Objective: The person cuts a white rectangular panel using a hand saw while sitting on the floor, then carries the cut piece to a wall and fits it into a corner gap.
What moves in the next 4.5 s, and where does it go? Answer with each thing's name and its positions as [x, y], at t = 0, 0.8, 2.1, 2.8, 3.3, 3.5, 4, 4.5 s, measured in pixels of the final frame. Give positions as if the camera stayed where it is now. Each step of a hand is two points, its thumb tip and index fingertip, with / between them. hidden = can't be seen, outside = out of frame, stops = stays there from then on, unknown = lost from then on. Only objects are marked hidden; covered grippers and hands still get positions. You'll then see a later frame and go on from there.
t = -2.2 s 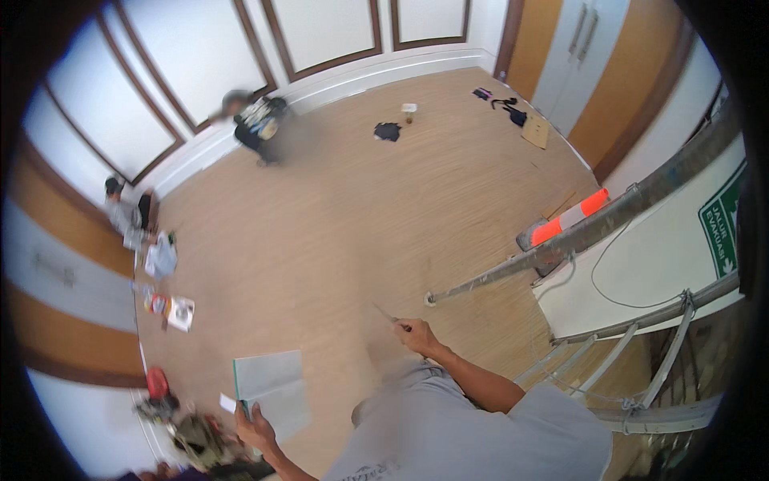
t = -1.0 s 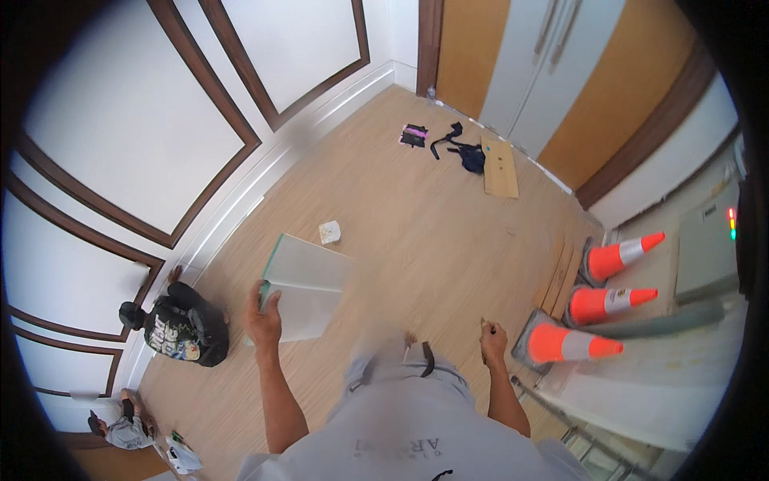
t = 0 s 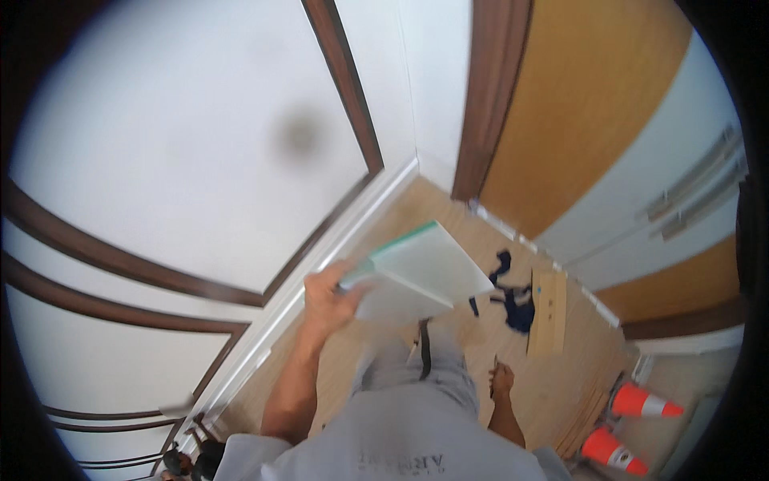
white rectangular panel: [415, 277] [423, 155] [435, 222] [434, 232] [428, 246] stops
hand saw: [495, 367] [469, 282] [475, 263] [443, 219] stops
dark blue cloth: [514, 303] [514, 303] [514, 303] [496, 265] [445, 214] stops
left hand: [371, 285]/[360, 257] [396, 132]/[396, 123] [423, 207]/[423, 203] [431, 220]/[432, 213] [437, 230]/[440, 223] [436, 229]/[438, 223] [437, 232]/[440, 226] [429, 233]/[434, 228]
right hand: [500, 363]/[495, 366] [437, 303]/[453, 295] [475, 304]/[483, 299] [508, 268]/[509, 266] [444, 223]/[443, 217] [446, 221]/[447, 215] [451, 227]/[450, 221] [442, 229]/[443, 222]

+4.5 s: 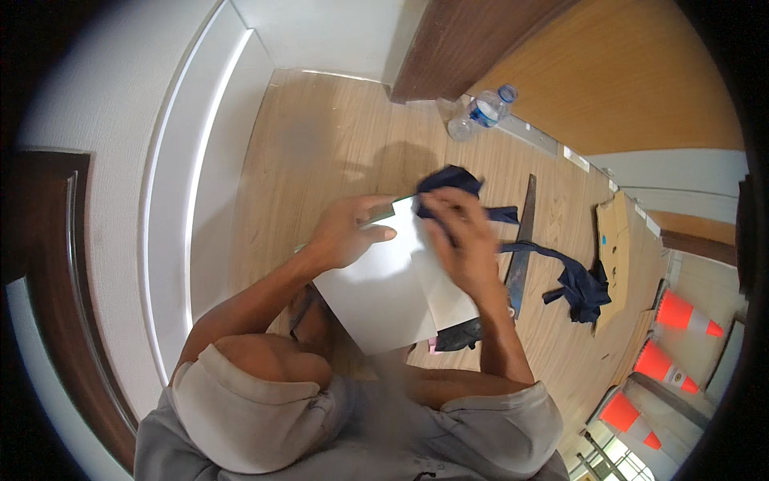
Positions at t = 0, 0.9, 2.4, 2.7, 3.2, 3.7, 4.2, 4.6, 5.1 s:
white rectangular panel: [390, 279] [373, 210] [347, 168] [353, 110] [345, 49] [339, 45] [336, 43] stops
dark blue cloth: [457, 198] [451, 245] [461, 231] [467, 229] stops
left hand: [388, 236]/[390, 206] [336, 183]/[329, 157] [275, 157]/[268, 145] [263, 119]/[256, 102] [275, 51]/[255, 48] [287, 54]/[255, 47] [295, 56]/[256, 48] [317, 56]/[266, 53] [316, 51]/[261, 55]
right hand: [435, 224]/[435, 197] [434, 257]/[420, 236] [453, 253]/[460, 221] [439, 189]/[456, 159] [402, 104]/[422, 96] [398, 92]/[420, 89] [396, 88]/[416, 85] [394, 88]/[410, 82] [391, 92]/[412, 76]

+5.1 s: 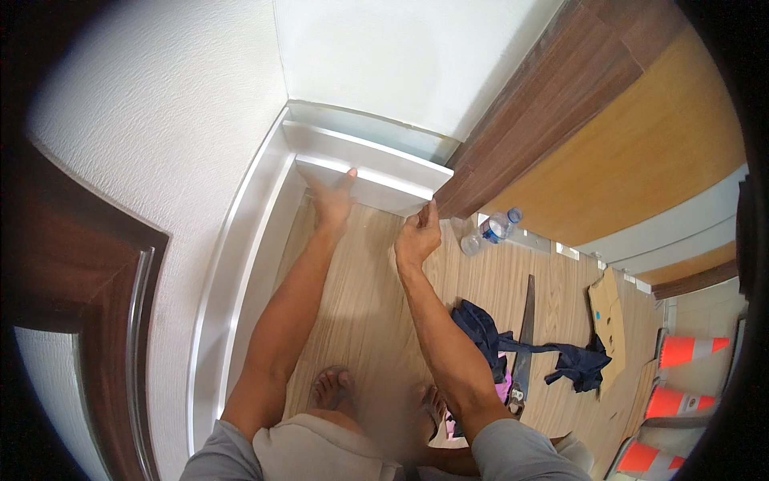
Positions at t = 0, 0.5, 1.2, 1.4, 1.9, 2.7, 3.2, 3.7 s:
white rectangular panel: [367, 170] [374, 167] [365, 160] [371, 153] [372, 151] [372, 152] [371, 156] [376, 159]
left hand: [354, 172]/[301, 165] [400, 163]/[392, 141] [351, 178]/[305, 158] [358, 168]/[310, 146] [366, 159]/[309, 146] [382, 159]/[378, 120] [370, 151]/[371, 123] [368, 151]/[367, 119]
right hand: [415, 215]/[432, 200] [392, 211]/[424, 202] [378, 185]/[403, 188] [378, 183]/[403, 184] [378, 188]/[399, 185] [386, 203]/[406, 188] [404, 213]/[421, 194] [385, 223]/[404, 186]

